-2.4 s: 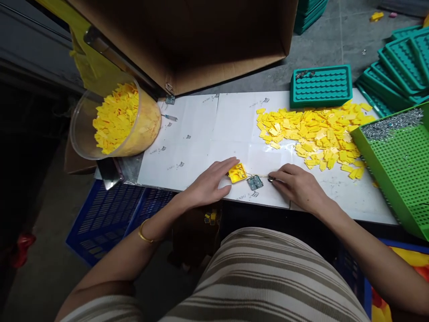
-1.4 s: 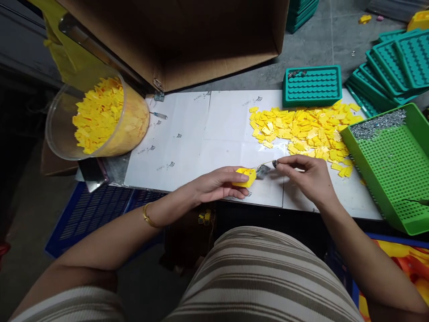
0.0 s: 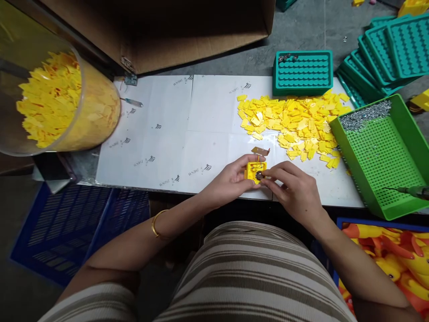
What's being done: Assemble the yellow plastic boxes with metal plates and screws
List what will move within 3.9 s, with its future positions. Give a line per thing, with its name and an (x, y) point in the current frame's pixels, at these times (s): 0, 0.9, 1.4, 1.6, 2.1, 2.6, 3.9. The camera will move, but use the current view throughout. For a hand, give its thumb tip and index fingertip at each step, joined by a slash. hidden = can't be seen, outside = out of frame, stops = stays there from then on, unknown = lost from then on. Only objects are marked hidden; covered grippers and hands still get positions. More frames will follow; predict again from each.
yellow plastic box: (256, 173) (259, 174) (261, 174) (259, 175) (264, 190) (262, 200) (262, 178)
small circuit board plate: (261, 151) (264, 155) (267, 159) (266, 158) (277, 172) (276, 177) (262, 203)
small round metal speaker: (259, 175) (262, 177) (264, 179) (265, 184) (266, 197) (262, 205) (267, 183)
left hand: (262, 185)/(266, 163) (264, 187)/(270, 165) (269, 187)/(272, 169) (271, 185)/(269, 172) (273, 200)/(275, 186) (276, 195)/(277, 199) (262, 187)/(274, 171)
right hand: (265, 180)/(262, 175) (264, 180)/(263, 179) (267, 183)/(267, 182) (272, 185)/(264, 182) (276, 169)/(270, 153) (275, 169)/(267, 171) (274, 202)/(264, 203)

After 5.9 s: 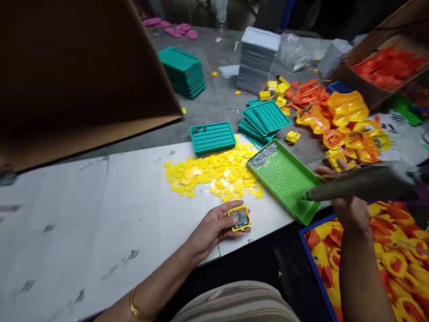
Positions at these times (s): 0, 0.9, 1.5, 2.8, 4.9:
yellow plastic box: (239, 218) (263, 215) (262, 214) (251, 199) (254, 206)
small circuit board plate: (240, 218) (263, 216) (262, 214) (252, 199) (255, 206)
grey electric screwdriver: hidden (333, 125) (320, 120) hidden (279, 190)
left hand: (242, 217)/(242, 203) (265, 214)/(268, 206) (265, 212)/(268, 205) (254, 198)/(253, 188) (256, 204)/(256, 193)

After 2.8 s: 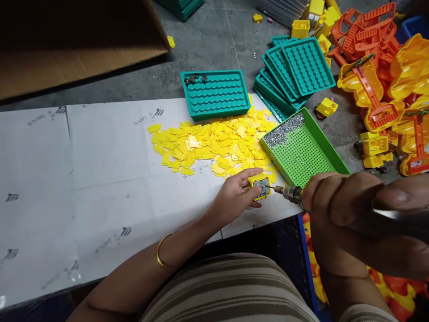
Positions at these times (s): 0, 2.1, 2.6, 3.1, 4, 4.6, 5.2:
yellow plastic box: (260, 187) (262, 194) (266, 186) (264, 192) (188, 164) (184, 162) (179, 157)
grey electric screwdriver: hidden (368, 236) outside (366, 209) stops
left hand: (265, 188)/(263, 171) (266, 193)/(266, 177) (259, 176)/(272, 174) (269, 210)/(263, 175) (190, 162)/(196, 157) (185, 158)/(191, 154) (181, 154)/(186, 152)

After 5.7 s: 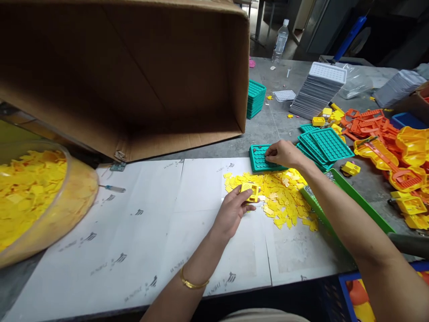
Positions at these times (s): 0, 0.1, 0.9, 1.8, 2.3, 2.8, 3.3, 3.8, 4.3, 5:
pair of button batteries: (267, 155) (269, 155) (255, 186) (256, 192) (256, 195) (254, 190) hidden hidden hidden (250, 184)
button battery: hidden hidden hidden hidden hidden (271, 150) (250, 185) hidden hidden (248, 180)
left hand: (253, 190)/(252, 189) (253, 190)/(252, 186) (252, 190)/(254, 183) (259, 196)/(260, 188) (252, 191)/(253, 188) (250, 188)/(250, 187) (248, 186)/(251, 184) (248, 188)/(249, 182) (262, 199)/(262, 189) (246, 185)/(250, 181)
right hand: (268, 159)/(266, 159) (270, 159)/(268, 159) (259, 186)/(254, 188) (261, 192)/(261, 185) (262, 147)/(257, 146) (267, 152)/(260, 152) (254, 187)/(252, 187) (253, 189)/(252, 190) (261, 200)/(259, 187) (257, 195)/(256, 188)

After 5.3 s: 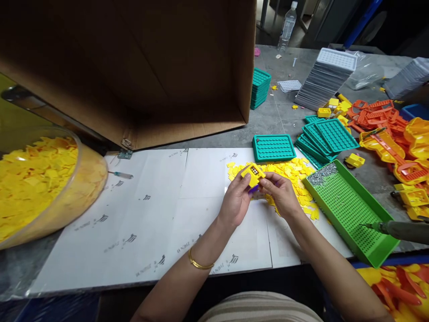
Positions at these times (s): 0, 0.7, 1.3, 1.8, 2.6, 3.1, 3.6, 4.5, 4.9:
yellow plastic box: (253, 175) (250, 177) (258, 183) (266, 188) (267, 193) (312, 219) stops
grey electric screwdriver: (408, 231) (408, 231) (408, 231) (408, 231) (408, 231) outside outside outside outside
flat yellow plastic cover: hidden hidden (280, 198) (270, 189) (269, 192) (315, 221) stops
pair of button batteries: (255, 172) (250, 176) (257, 180) hidden hidden hidden hidden hidden hidden
button battery: (252, 168) (247, 176) (254, 181) hidden hidden hidden hidden hidden hidden
left hand: (252, 173)/(256, 169) (257, 179)/(254, 173) (263, 185)/(260, 176) (266, 189)/(268, 179) (265, 186)/(266, 184) (316, 215)/(314, 209) stops
right hand: (260, 181)/(259, 178) (277, 197)/(274, 195) (278, 196)/(278, 195) (271, 188)/(270, 185) unknown

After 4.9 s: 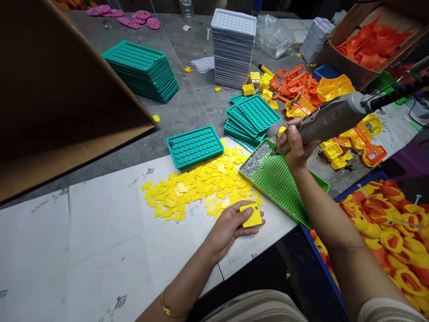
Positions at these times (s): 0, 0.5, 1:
grey electric screwdriver: (327, 121) (318, 119) hidden
right hand: (291, 126)/(290, 126) (284, 126)/(285, 129) (323, 167)/(314, 159)

